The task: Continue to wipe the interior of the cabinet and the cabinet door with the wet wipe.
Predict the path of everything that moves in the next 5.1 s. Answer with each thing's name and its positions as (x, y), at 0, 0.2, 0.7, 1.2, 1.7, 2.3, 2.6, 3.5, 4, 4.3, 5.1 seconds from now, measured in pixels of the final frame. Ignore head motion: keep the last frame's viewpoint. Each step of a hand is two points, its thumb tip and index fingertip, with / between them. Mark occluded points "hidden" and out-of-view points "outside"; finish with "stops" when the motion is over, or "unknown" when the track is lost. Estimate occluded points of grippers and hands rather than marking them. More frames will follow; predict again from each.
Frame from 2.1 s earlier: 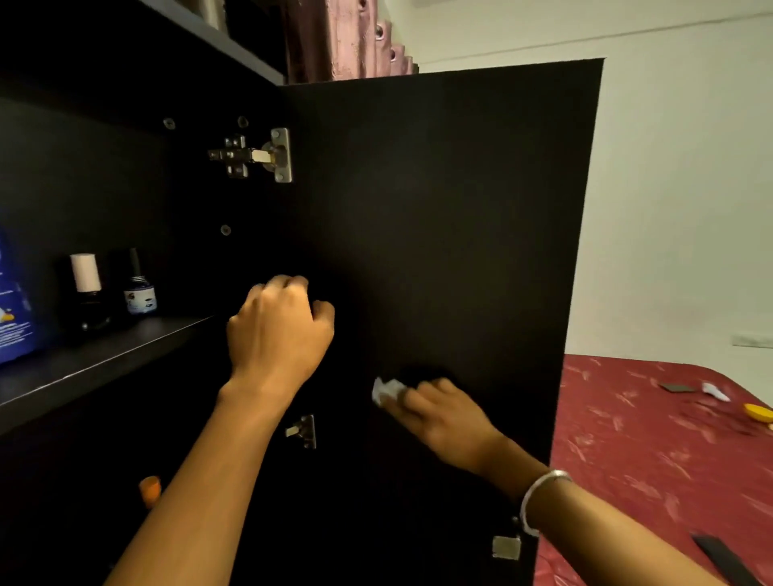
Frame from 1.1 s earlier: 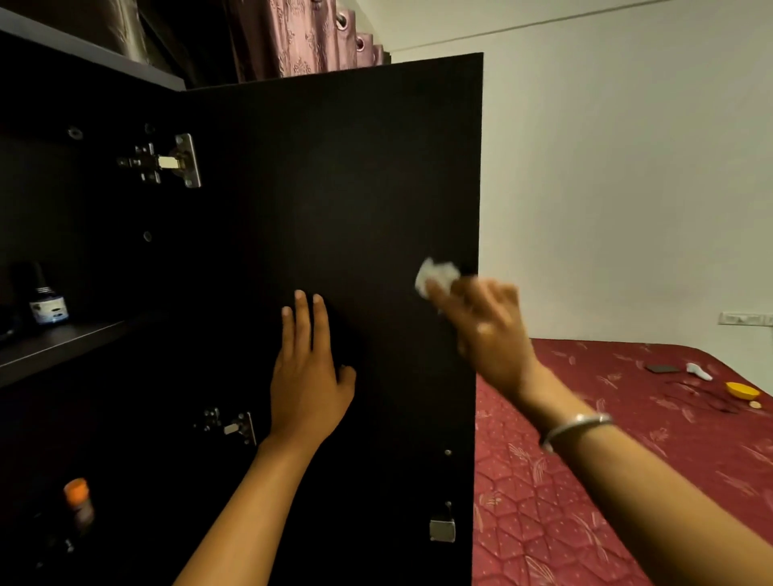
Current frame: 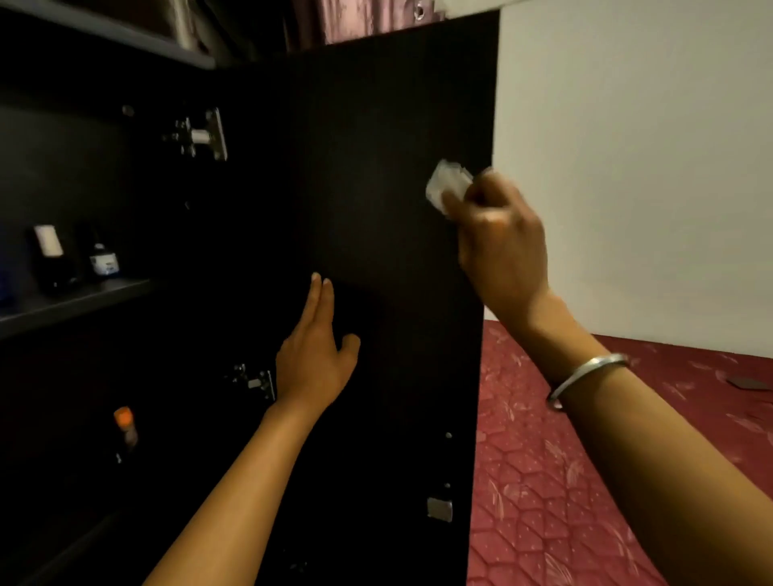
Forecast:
white wet wipe: (447, 184) (391, 402) (308, 367) (269, 413) (274, 491) (323, 563) (300, 426) (385, 506) (415, 443) (435, 321) (376, 332)
left hand: (353, 326)/(320, 273) (334, 346)/(318, 301) (290, 494)/(295, 475) (284, 554)/(293, 542) outside/(282, 577) outside outside/(326, 578) (332, 453)/(328, 416) (378, 412)/(375, 375) (374, 399)/(374, 368) (358, 358)/(355, 330)
right hand: (461, 209)/(455, 198) (410, 417)/(404, 409) (331, 419)/(305, 387) (281, 443)/(275, 430) (299, 513)/(304, 512) outside/(353, 583) (314, 450)/(303, 425) (404, 502)/(388, 483) (434, 455)/(432, 457) (465, 323)/(448, 316) (398, 369)/(383, 348)

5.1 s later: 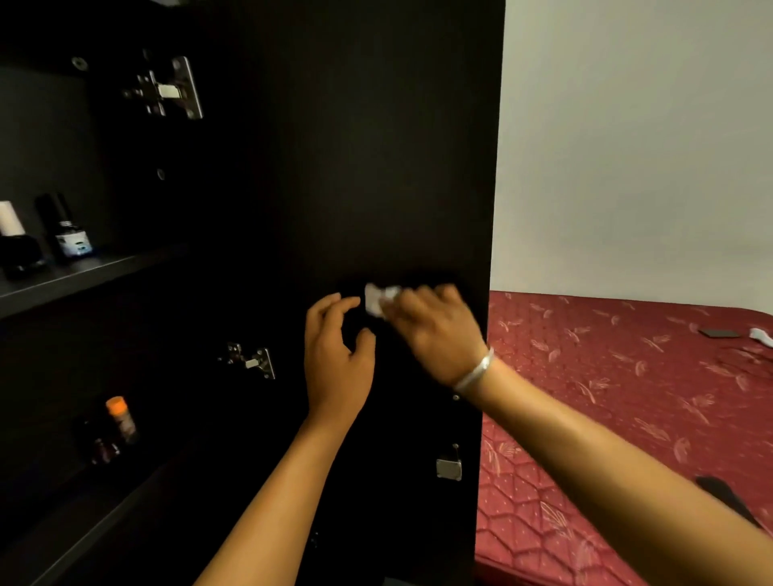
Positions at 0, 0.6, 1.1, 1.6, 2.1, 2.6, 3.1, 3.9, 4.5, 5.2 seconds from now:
white wet wipe: (379, 298) (333, 291) (220, 226) (186, 95) (255, 14) (368, 239) (320, 351) (273, 528) outside outside
left hand: (362, 326)/(356, 297) (300, 319)/(295, 293) (230, 337)/(221, 313) (217, 317)/(213, 299) (229, 298)/(226, 282) (230, 329)/(230, 312) (256, 374)/(258, 359) (253, 565)/(249, 553) outside outside
right hand: (405, 335)/(387, 314) (348, 320)/(338, 306) (245, 248)/(233, 227) (217, 135)/(199, 115) (279, 55)/(260, 22) (381, 295)/(357, 260) (348, 362)/(327, 341) (293, 524)/(280, 524) outside outside

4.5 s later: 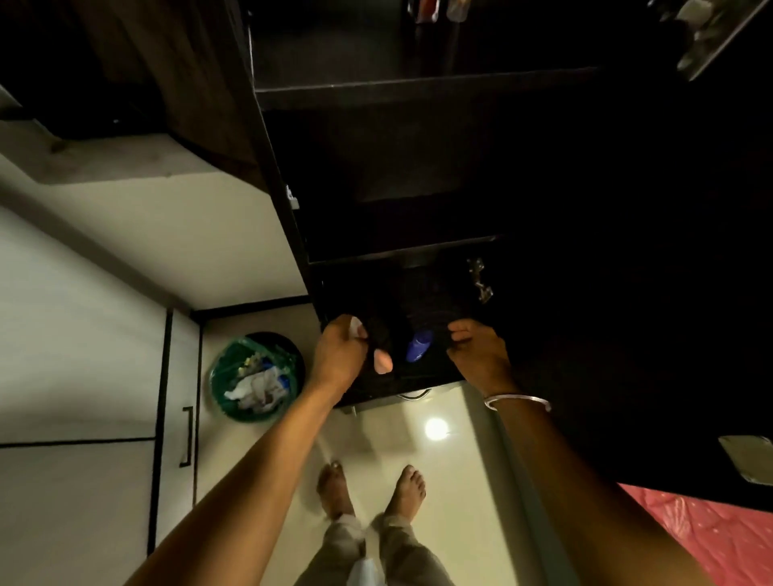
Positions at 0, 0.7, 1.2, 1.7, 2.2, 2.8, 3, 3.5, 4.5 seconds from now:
white wet wipe: (356, 326) (384, 365) (374, 244) (394, 175) (388, 168) (383, 174) (384, 177) (408, 229) (365, 337)
small blue Nivea bottle: (418, 347) (421, 340) (474, 234) (443, 161) (430, 170) stops
peach egg-shaped cosmetic container: (382, 361) (390, 305) (398, 245) (408, 182) (403, 178) (399, 184) (400, 187) (429, 233) (407, 336)
left hand: (360, 340)/(366, 336) (386, 360)/(387, 360) (394, 249)/(385, 234) (402, 179)/(392, 161) (393, 176)/(399, 178) (396, 176)/(382, 158) (401, 180)/(382, 157) (431, 236)/(423, 212) (362, 321)/(368, 312)
right hand: (453, 351)/(450, 330) (415, 348)/(415, 329) (467, 245)/(487, 216) (435, 163)/(452, 128) (426, 175)/(441, 147) (441, 182)/(447, 148) (447, 188)/(453, 164) (424, 253)/(431, 238) (400, 344)/(408, 330)

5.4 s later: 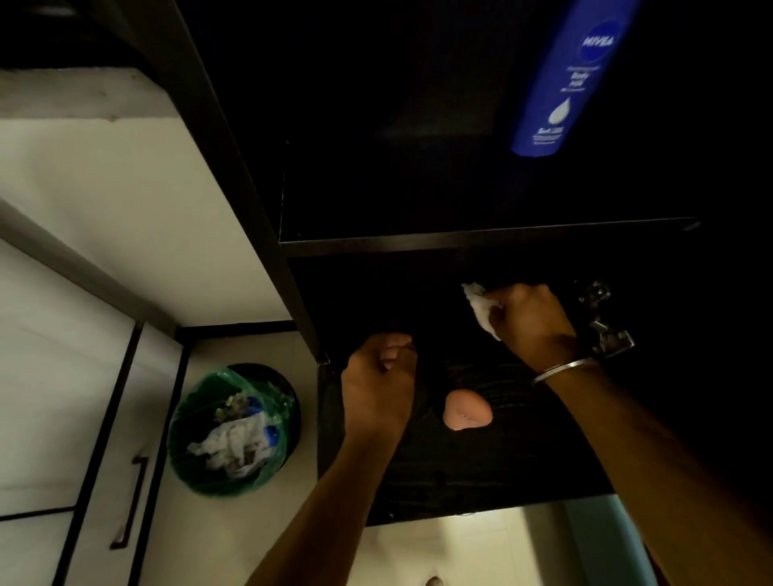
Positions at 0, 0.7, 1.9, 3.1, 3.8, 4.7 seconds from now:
white wet wipe: (482, 308) (388, 309) (478, 336) (446, 296) (401, 416) (398, 416)
peach egg-shaped cosmetic container: (466, 410) (466, 410) (360, 397) (372, 383) (370, 368) (369, 377)
left hand: (401, 346)/(410, 336) (378, 386)/(363, 343) (378, 416)/(364, 393) (386, 397)/(373, 376) (386, 384)/(376, 369) (385, 397)/(372, 380)
right hand: (484, 300)/(489, 308) (391, 312)/(389, 309) (465, 369)/(457, 348) (472, 309)/(463, 296) (424, 444)/(406, 411) (437, 452)/(423, 410)

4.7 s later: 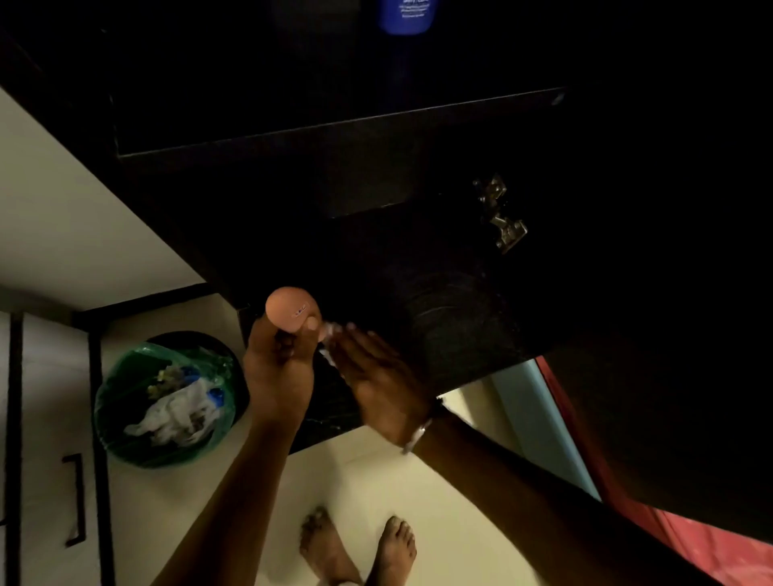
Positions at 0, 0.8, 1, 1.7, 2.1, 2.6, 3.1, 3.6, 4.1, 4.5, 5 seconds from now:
white wet wipe: (330, 342) (356, 351) (429, 318) (259, 402) (260, 421) (234, 351) (261, 306) (280, 273) (355, 379) (481, 293) (470, 257)
peach egg-shaped cosmetic container: (292, 311) (296, 325) (258, 344) (210, 357) (190, 367) (166, 371) (169, 375) (158, 392) (215, 366) (326, 336) (359, 314)
left hand: (310, 324)/(296, 313) (310, 337)/(298, 325) (278, 351)/(271, 342) (230, 364)/(226, 355) (212, 375)/(213, 368) (195, 372)/(196, 369) (196, 377)/(199, 376) (188, 399)/(184, 391) (237, 377)/(227, 363) (347, 353)/(326, 342) (380, 336)/(360, 325)
right hand: (372, 365)/(353, 331) (392, 373)/(382, 359) (447, 343)/(432, 308) (292, 466)/(268, 415) (328, 449)/(275, 429) (273, 376)/(234, 339) (288, 345)/(262, 294) (298, 336)/(271, 290) (390, 430)/(366, 373) (491, 334)/(488, 303) (480, 290)/(473, 280)

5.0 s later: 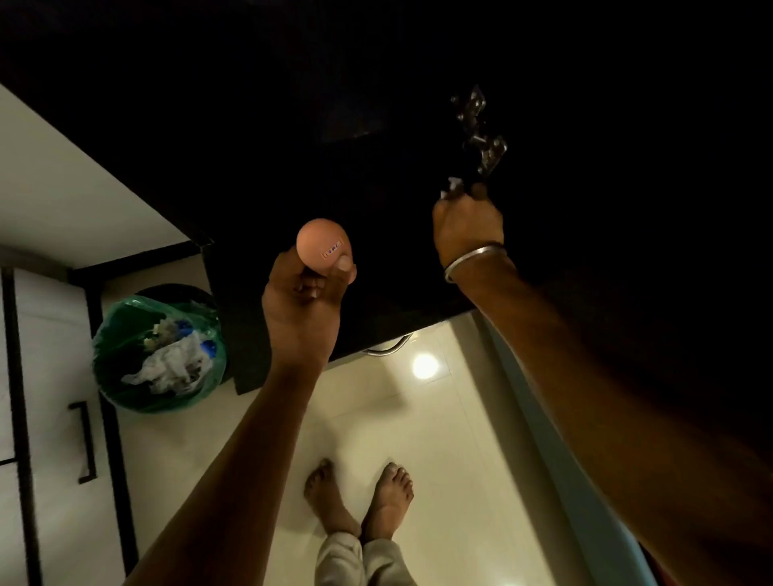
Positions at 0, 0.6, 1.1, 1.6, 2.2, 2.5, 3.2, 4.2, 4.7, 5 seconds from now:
white wet wipe: (451, 187) (455, 197) (386, 202) (304, 223) (321, 302) (381, 268) (334, 173) (273, 159) (353, 143) (427, 120)
peach egg-shaped cosmetic container: (325, 246) (323, 250) (324, 252) (248, 232) (241, 241) (242, 252) (230, 234) (251, 236) (238, 237) (233, 239)
left hand: (344, 266)/(328, 259) (341, 269)/(326, 263) (343, 269)/(328, 262) (256, 237)/(251, 235) (253, 255)/(243, 245) (255, 261)/(246, 254) (243, 248)/(230, 236) (260, 244)/(249, 237) (251, 249)/(241, 236) (245, 250)/(237, 239)
right hand: (460, 223)/(455, 214) (465, 253)/(466, 233) (349, 258)/(376, 212) (295, 304)/(296, 253) (351, 339)/(350, 285) (326, 333)/(360, 279) (330, 213)/(349, 172) (270, 181)/(263, 166) (366, 158)/(353, 135) (385, 149)/(400, 136)

